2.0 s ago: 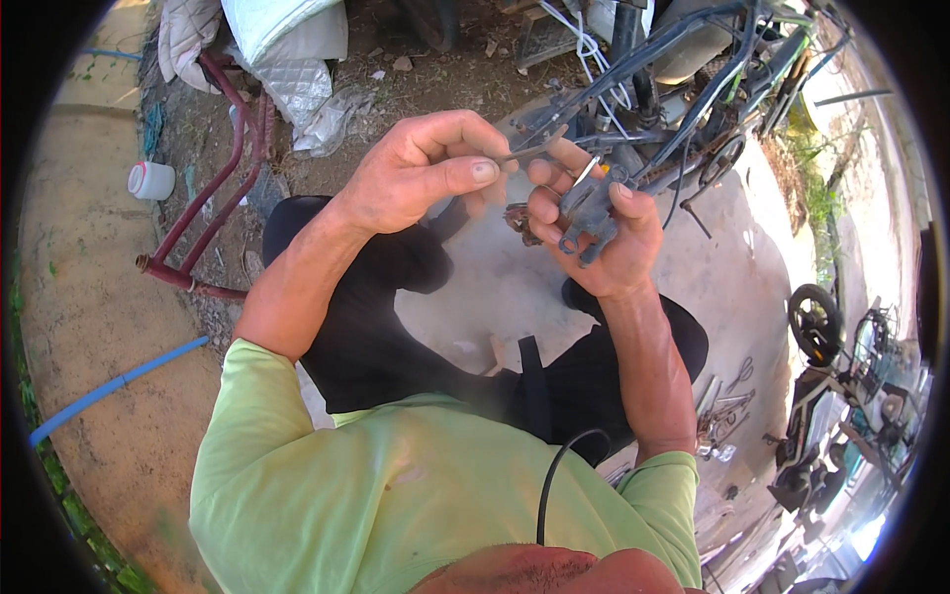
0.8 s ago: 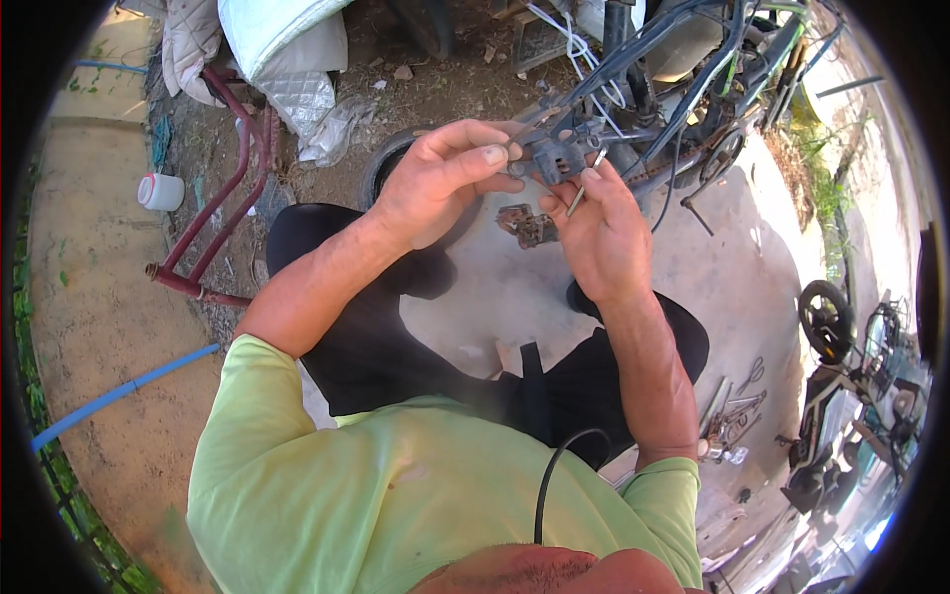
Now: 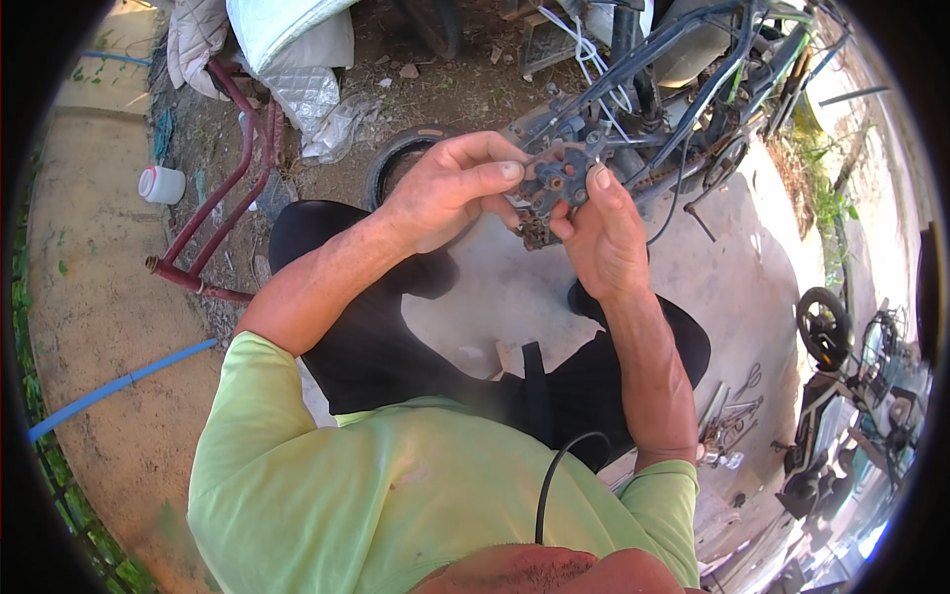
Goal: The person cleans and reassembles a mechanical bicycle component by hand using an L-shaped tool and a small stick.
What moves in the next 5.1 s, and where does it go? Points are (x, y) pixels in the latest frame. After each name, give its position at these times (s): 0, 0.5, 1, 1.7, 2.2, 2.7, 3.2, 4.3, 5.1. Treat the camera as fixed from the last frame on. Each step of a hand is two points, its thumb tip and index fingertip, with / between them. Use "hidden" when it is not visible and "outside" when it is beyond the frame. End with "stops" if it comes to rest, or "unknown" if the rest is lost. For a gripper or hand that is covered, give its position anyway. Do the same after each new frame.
dark grey brake caliper: (557, 177) (593, 172) (603, 171) (602, 175) (609, 188) (612, 198) (612, 200) (560, 173) (557, 164)
small dark hex key: (537, 154) (552, 151) (554, 157) (555, 164) (547, 170) (559, 176) (570, 165) hidden hidden
left hand: (510, 163)/(525, 165) (518, 170)/(530, 171) (515, 175)/(523, 180) (518, 189)/(525, 185) (523, 198)/(523, 179) (527, 195)/(533, 177) (534, 216)/(544, 195) (546, 223)/(549, 201) (543, 212)/(542, 192)
right hand: (598, 161)/(559, 159) (631, 154)/(583, 163) (649, 148)/(595, 164) (646, 144)/(596, 168) (639, 158)/(590, 180) (639, 162)/(603, 196) (643, 169)/(603, 205) (589, 181)/(564, 153) (587, 172)/(563, 155)

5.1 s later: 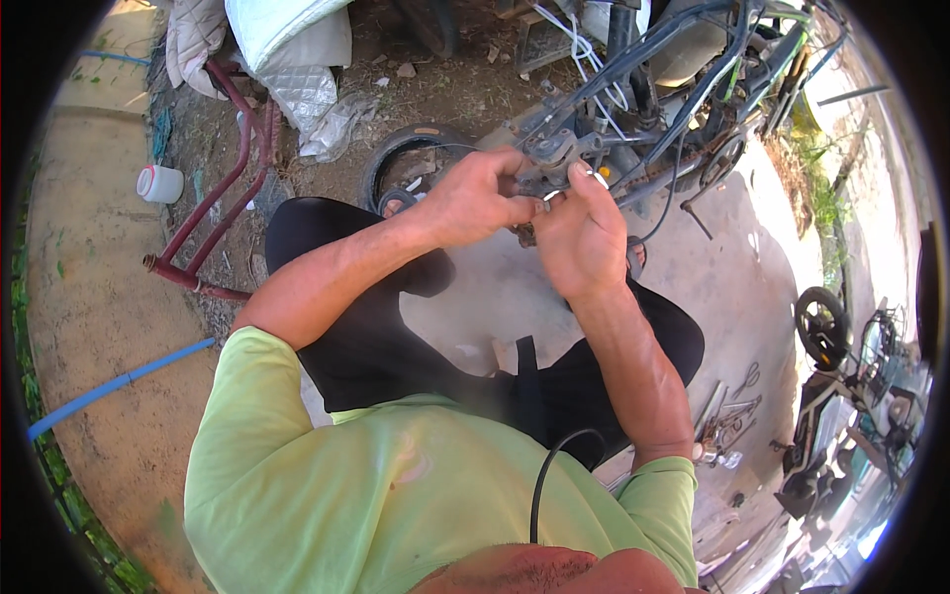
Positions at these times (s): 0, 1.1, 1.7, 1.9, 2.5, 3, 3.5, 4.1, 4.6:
dark grey brake caliper: (551, 160) (578, 179) (586, 158) (583, 147) (613, 146) (618, 174) (650, 196) (656, 205) (674, 224)
larger silver hex key: (555, 193) hidden (571, 201) (575, 195) (580, 214) (573, 155) (652, 249) (672, 270) (621, 225)
left hand: (536, 209)/(536, 188) (529, 216)/(531, 202) (538, 211)/(535, 196) (542, 210)/(533, 202) (535, 224)/(536, 225) (531, 192)/(544, 199) (600, 260)/(605, 261) (619, 273)/(628, 270) (572, 276)/(624, 229)
right hand: (580, 168)/(556, 151) (618, 181)/(585, 156) (618, 174)/(582, 145) (610, 172)/(577, 139) (648, 159)/(603, 136) (662, 181)/(614, 156) (672, 190)/(631, 178) (678, 202)/(635, 189) (695, 248)/(675, 203)

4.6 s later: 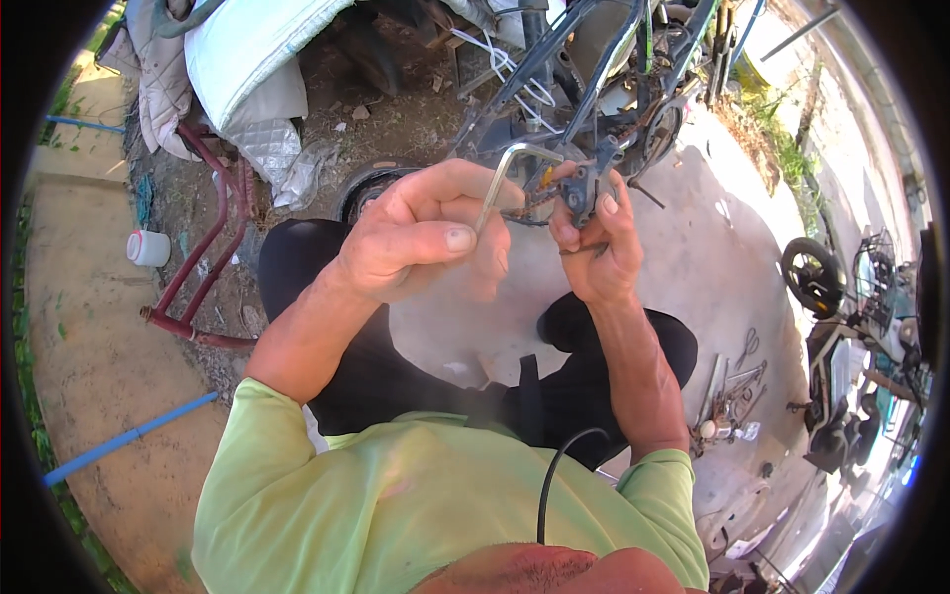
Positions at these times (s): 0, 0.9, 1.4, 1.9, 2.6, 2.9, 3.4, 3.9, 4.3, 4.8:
dark grey brake caliper: (585, 184) (562, 207) (563, 208) (563, 205) (575, 201) (578, 185) (589, 174) (586, 217) (572, 230) (547, 225)
larger silver hex key: (497, 181) (542, 196) (539, 195) (540, 192) (550, 187) hidden hidden hidden hidden hidden
left hand: (460, 232)/(506, 186) (530, 208)/(530, 196) (527, 208)/(522, 196) (530, 211)/(522, 200) (544, 204)/(534, 197) (544, 160)/(538, 181) (558, 153)/(552, 172) (574, 199)/(566, 192) (568, 202)/(559, 200) (536, 206)/(526, 211)
right hand: (608, 199)/(584, 166) (587, 198)/(554, 202) (574, 208)/(553, 194) (570, 201)/(548, 193) (570, 195)/(558, 187) (555, 170)/(567, 174) (574, 163)/(566, 166) (608, 172)/(572, 183) (590, 179)/(559, 202) (557, 183)/(554, 193)

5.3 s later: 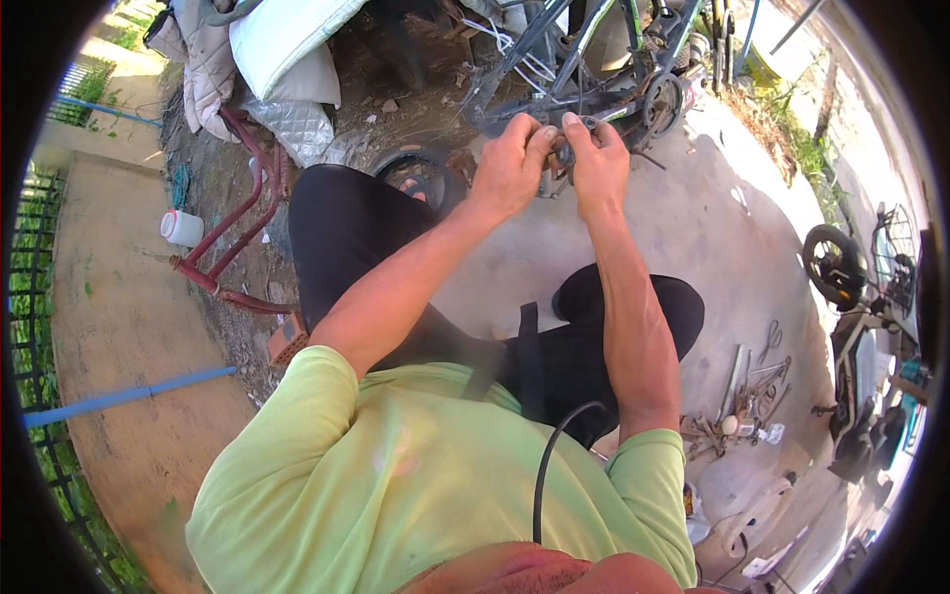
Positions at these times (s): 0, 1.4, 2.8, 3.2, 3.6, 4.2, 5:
dark grey brake caliper: (561, 154) (607, 180) (542, 194) (552, 265) (539, 261) (564, 239) (574, 243)
left hand: (548, 128)/(546, 145) (594, 149)/(589, 172) (517, 153)/(513, 179) (529, 215)/(515, 226) (520, 242)/(507, 243) (566, 212)/(551, 228) (570, 225)/(555, 240)
right hand: (570, 117)/(568, 126) (630, 149)/(608, 148) (585, 158)/(524, 172) (550, 248)/(528, 265) (544, 232)/(522, 248) (574, 208)/(567, 219) (581, 212)/(574, 213)

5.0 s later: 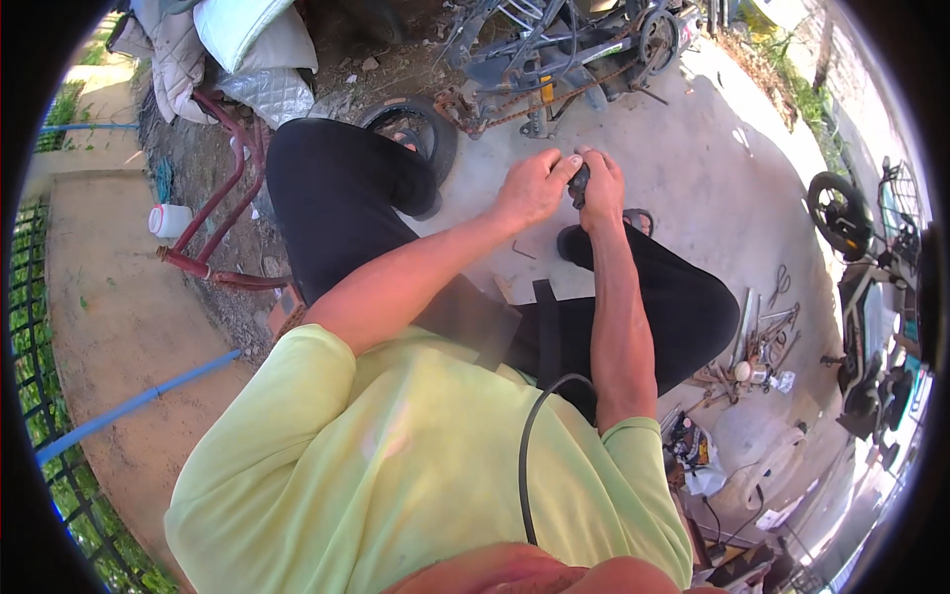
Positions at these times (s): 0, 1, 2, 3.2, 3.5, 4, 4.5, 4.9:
dark grey brake caliper: (579, 181) (529, 137) (446, 43) (453, 28) (456, 25) (459, 51) stops
larger silver hex key: hidden (484, 135) hidden (452, 54) (453, 51) (482, 79) (470, 84) (467, 90)
left hand: (574, 160)/(559, 178) (500, 103)/(501, 131) (435, 43)/(430, 56) (437, 40)/(441, 28) (437, 39)/(438, 38) (441, 3)/outside (457, 15)/(447, 19) (461, 13)/(451, 15)
right hand: (585, 147)/(577, 150) (548, 129)/(526, 109) (439, 60)/(452, 44) (456, 38)/(447, 20) (468, 39)/(454, 33) (467, 46)/(458, 45) (461, 51)/(455, 51) (463, 63)/(457, 56)

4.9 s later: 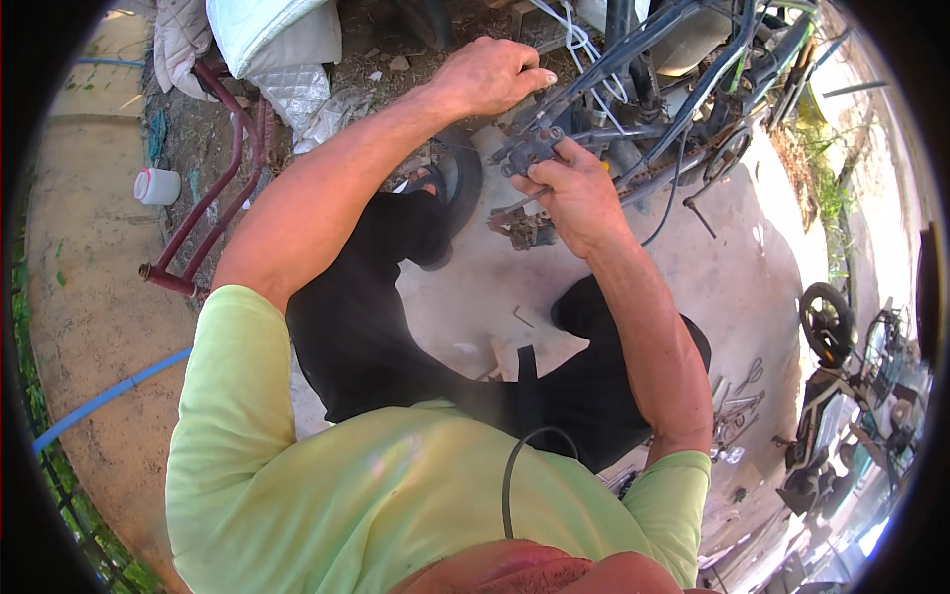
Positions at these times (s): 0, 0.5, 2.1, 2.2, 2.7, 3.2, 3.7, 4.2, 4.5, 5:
larger silver hex key: (527, 200) (524, 199) (541, 190) (545, 187) (548, 186) stops
left hand: (543, 81)/(527, 74) (546, 84)/(526, 75) (553, 82)/(536, 80) (552, 81)/(531, 76) (550, 80)/(530, 74) (547, 71)/(530, 84) (495, 96)/(483, 103) (506, 125)/(490, 118) (509, 122)/(489, 122) (506, 132)/(499, 121)
right hand: (533, 166)/(525, 145) (535, 168)/(526, 144) (546, 156)/(529, 145) (551, 144)/(530, 141) (565, 130)/(533, 131) (561, 128)/(537, 135) (565, 129)/(535, 129) (563, 131)/(542, 136) (561, 135)/(544, 137) (554, 148)/(551, 149)

